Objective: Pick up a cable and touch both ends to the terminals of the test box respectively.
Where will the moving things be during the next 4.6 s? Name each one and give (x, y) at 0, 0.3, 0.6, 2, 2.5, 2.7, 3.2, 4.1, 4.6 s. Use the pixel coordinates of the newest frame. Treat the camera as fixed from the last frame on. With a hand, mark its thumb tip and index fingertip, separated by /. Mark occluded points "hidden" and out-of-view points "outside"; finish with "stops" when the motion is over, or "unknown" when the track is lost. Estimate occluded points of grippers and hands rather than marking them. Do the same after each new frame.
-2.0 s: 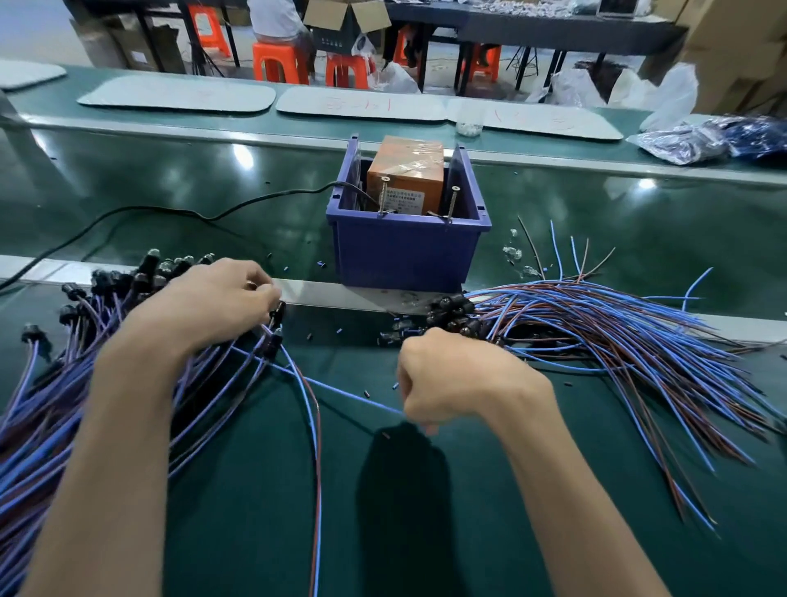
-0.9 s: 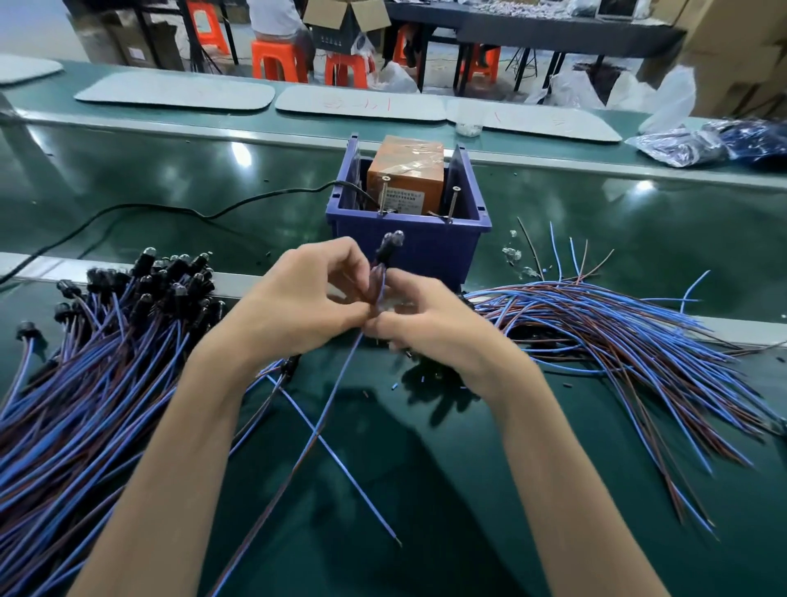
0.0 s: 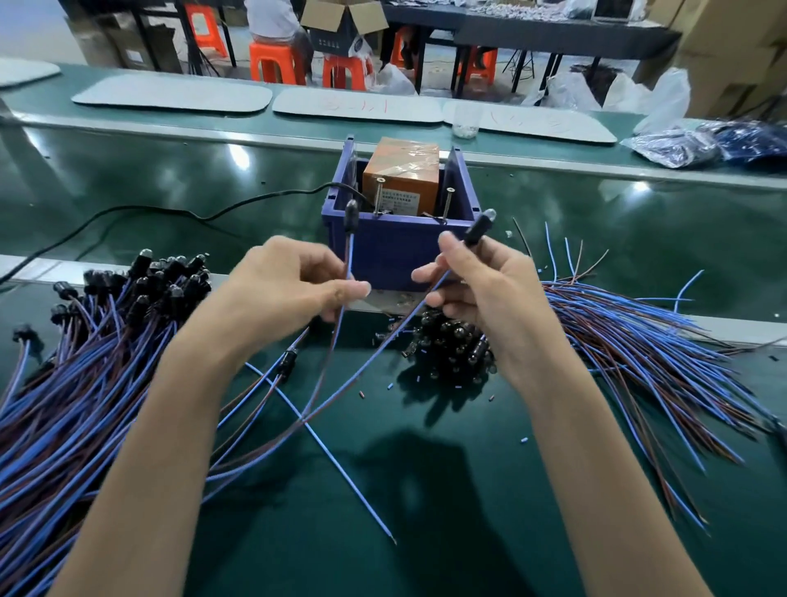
blue and brown cable with bulb: (347, 385) (429, 269) (409, 252) (440, 356) (446, 340) (446, 335) (442, 330) (440, 346) (438, 333)
blue and brown cable with bulb: (303, 416) (324, 408) stops
left hand: (372, 287)/(355, 296) (439, 266)/(408, 305) (379, 203)/(323, 189) (378, 253)/(355, 193) (361, 246)/(379, 216) (346, 250)/(369, 244) (330, 281)/(351, 242) (354, 316)/(384, 325) (329, 277)/(348, 249)
right hand: (439, 234)/(438, 259) (481, 200)/(456, 247) (507, 194)/(498, 273) (482, 235)/(464, 240) (500, 233)/(493, 227) (508, 256)/(490, 235) (501, 257)/(484, 237) (513, 256)/(497, 251) (517, 255)/(500, 238)

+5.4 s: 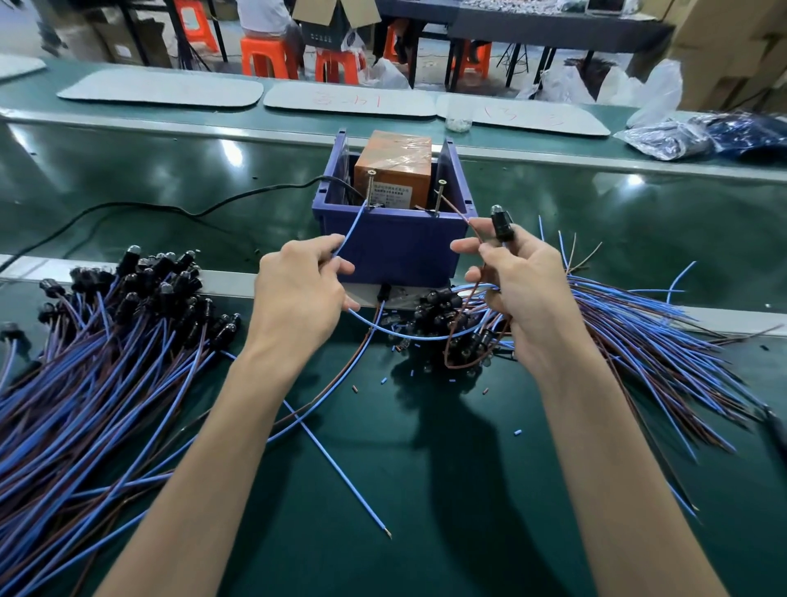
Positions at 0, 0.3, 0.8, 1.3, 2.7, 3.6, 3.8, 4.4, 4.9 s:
blue and brown cable with bulb: (430, 337) (430, 334) (430, 330) (429, 331) (700, 126) hidden hidden hidden hidden
blue and brown cable with bulb: (315, 404) (315, 404) (315, 404) (315, 404) (313, 408) (315, 376) (338, 377) (466, 244) (430, 287)
left hand: (331, 254)/(345, 232) (326, 255)/(346, 236) (322, 258)/(351, 245) (322, 259)/(348, 246) (352, 367)/(344, 368) (386, 298)/(380, 305) (408, 317)/(399, 318) (474, 246)/(394, 199) (341, 205)/(307, 176)
right hand: (484, 244)/(467, 225) (485, 249)/(466, 226) (487, 250)/(465, 231) (488, 253)/(481, 239) (555, 194)/(541, 147) (439, 246)/(429, 285) (447, 224)/(435, 248) (477, 186)/(461, 205) (509, 181)/(473, 219)

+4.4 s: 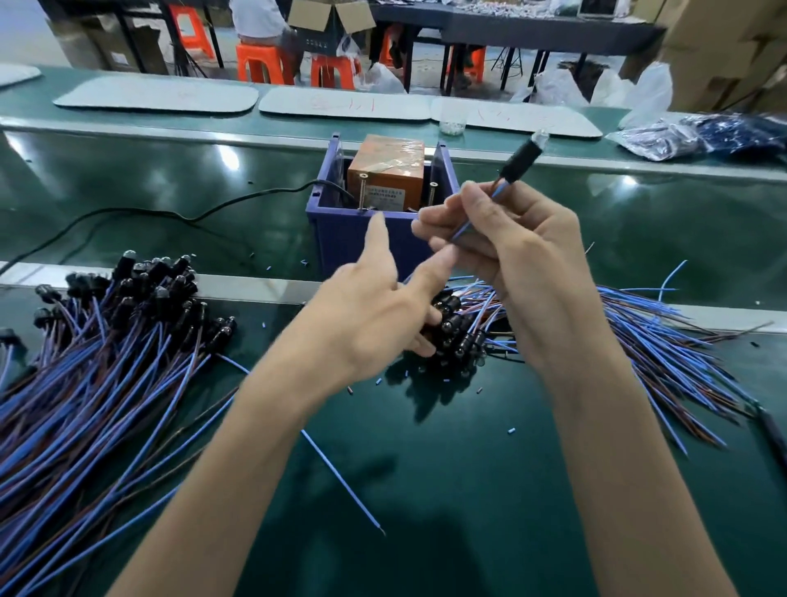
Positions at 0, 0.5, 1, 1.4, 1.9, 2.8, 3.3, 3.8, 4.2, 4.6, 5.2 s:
blue and brown cable with bulb: (450, 244) (416, 287) (432, 352) (445, 360) (451, 376) (445, 346) (439, 314) (436, 320) (433, 330) stops
left hand: (462, 246)/(385, 201) (333, 208)/(299, 180) (363, 285)/(353, 189) (401, 277)/(416, 254) (420, 275)/(444, 289) (359, 240)/(369, 195) (322, 233)/(335, 206) (321, 239)/(334, 214) (318, 245)/(331, 218) (317, 248)/(337, 219) (318, 250)/(350, 230)
right hand: (464, 187)/(448, 206) (496, 183)/(461, 220) (456, 213)/(437, 240) (469, 200)/(439, 232) (430, 246)/(427, 259) (464, 227)/(451, 202) (499, 226)/(485, 204) (490, 244)/(472, 219) (473, 248)/(458, 224) stops

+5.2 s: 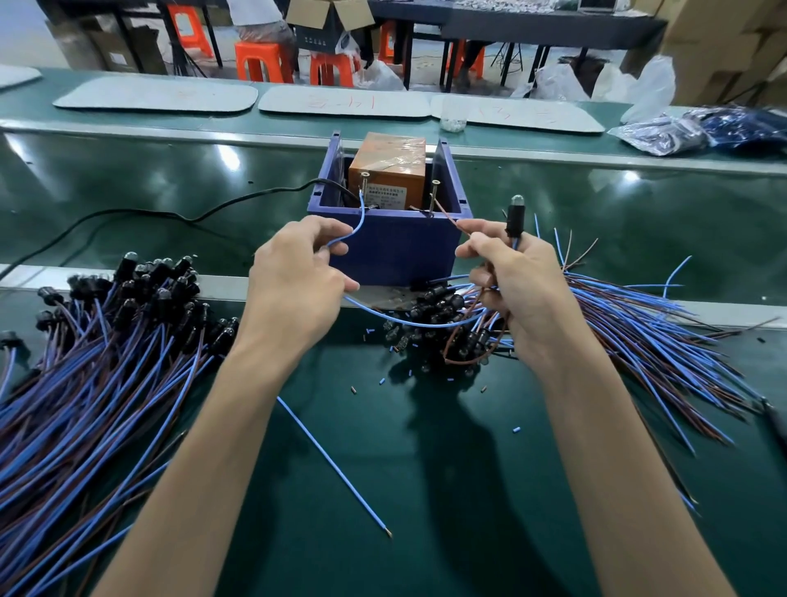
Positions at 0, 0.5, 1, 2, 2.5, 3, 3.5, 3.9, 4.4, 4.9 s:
blue and brown cable with bulb: (437, 326) (435, 328) (434, 327) (436, 329) (424, 375) (496, 228) (639, 136) (576, 292) hidden hidden
blue and brown cable with bulb: hidden hidden hidden hidden (229, 402) (219, 408) (225, 410) (230, 405) (347, 371) (445, 241)
left hand: (319, 250)/(352, 230) (322, 252)/(359, 234) (322, 261)/(360, 235) (324, 260)/(359, 236) (317, 323)/(339, 344) (292, 327)/(258, 324) (299, 366)/(277, 361) (310, 323)/(294, 325) (447, 277)/(433, 269) (433, 239)/(380, 222)
right hand: (473, 242)/(456, 225) (474, 242)/(455, 225) (477, 245)/(456, 229) (474, 247)/(468, 246) (513, 203)/(466, 239) (617, 160)/(581, 167) (550, 188)/(551, 155) (494, 301)/(461, 289) (405, 311)/(390, 294) (452, 208)/(429, 214)

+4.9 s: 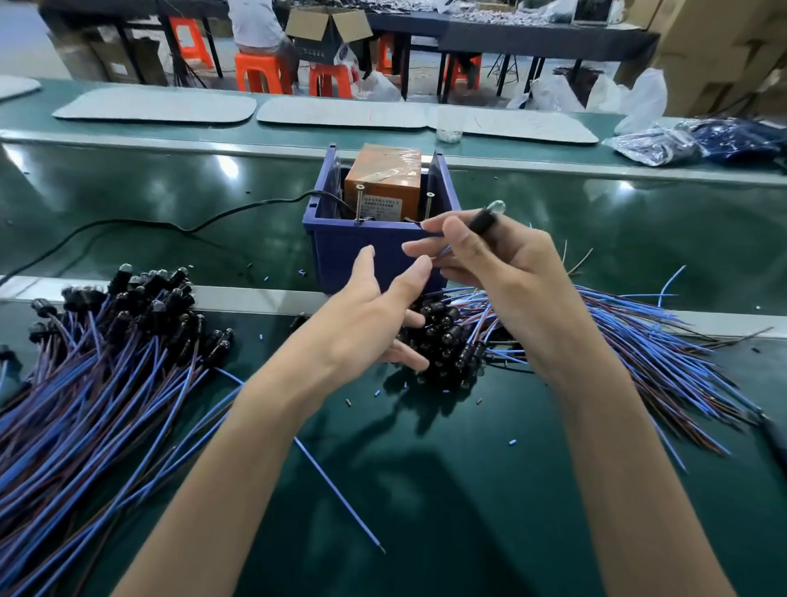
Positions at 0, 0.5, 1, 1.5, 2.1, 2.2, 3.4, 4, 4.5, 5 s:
blue and brown cable with bulb: (438, 257) (403, 298) (413, 365) (450, 405) (452, 419) (450, 418) (452, 358) (448, 368) stops
left hand: (427, 252)/(375, 234) (331, 214)/(284, 193) (330, 223)/(296, 184) (421, 280)/(448, 282) (425, 291)/(439, 318) (421, 296)/(441, 316) (331, 251)/(347, 259) (350, 268)/(350, 236) (338, 272)/(348, 242) (338, 273)/(354, 248)
right hand: (445, 222)/(423, 228) (479, 201)/(448, 223) (452, 220)/(431, 242) (437, 244)/(444, 252) (419, 262)/(418, 272) (416, 272)/(411, 271) (490, 254)/(476, 234) (479, 256)/(462, 239) stops

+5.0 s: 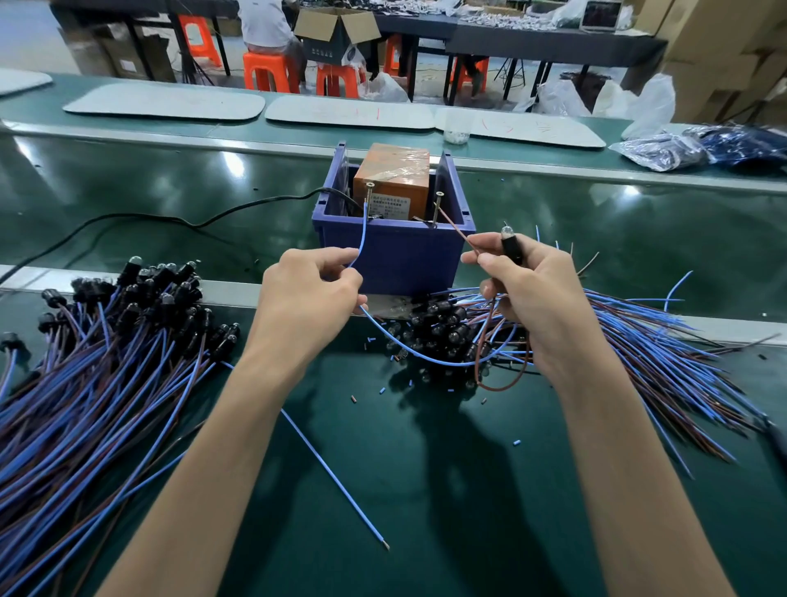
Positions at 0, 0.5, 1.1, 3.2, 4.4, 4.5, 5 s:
blue and brown cable with bulb: (453, 364) (453, 366) (452, 367) (602, 189) (540, 299) (542, 299) hidden
blue and brown cable with bulb: (225, 414) (225, 414) (225, 414) (225, 414) (193, 406) (195, 405) (415, 270)
left hand: (346, 269)/(363, 245) (352, 270)/(372, 250) (353, 272)/(375, 252) (299, 444)/(297, 426) (313, 342)/(298, 338) (318, 331)/(312, 334) (437, 257)/(414, 224)
right hand: (483, 255)/(469, 240) (484, 258)/(468, 241) (487, 258)/(470, 244) (531, 216)/(520, 196) (391, 337)/(384, 340) (389, 339)/(383, 337) (438, 230)/(425, 259)

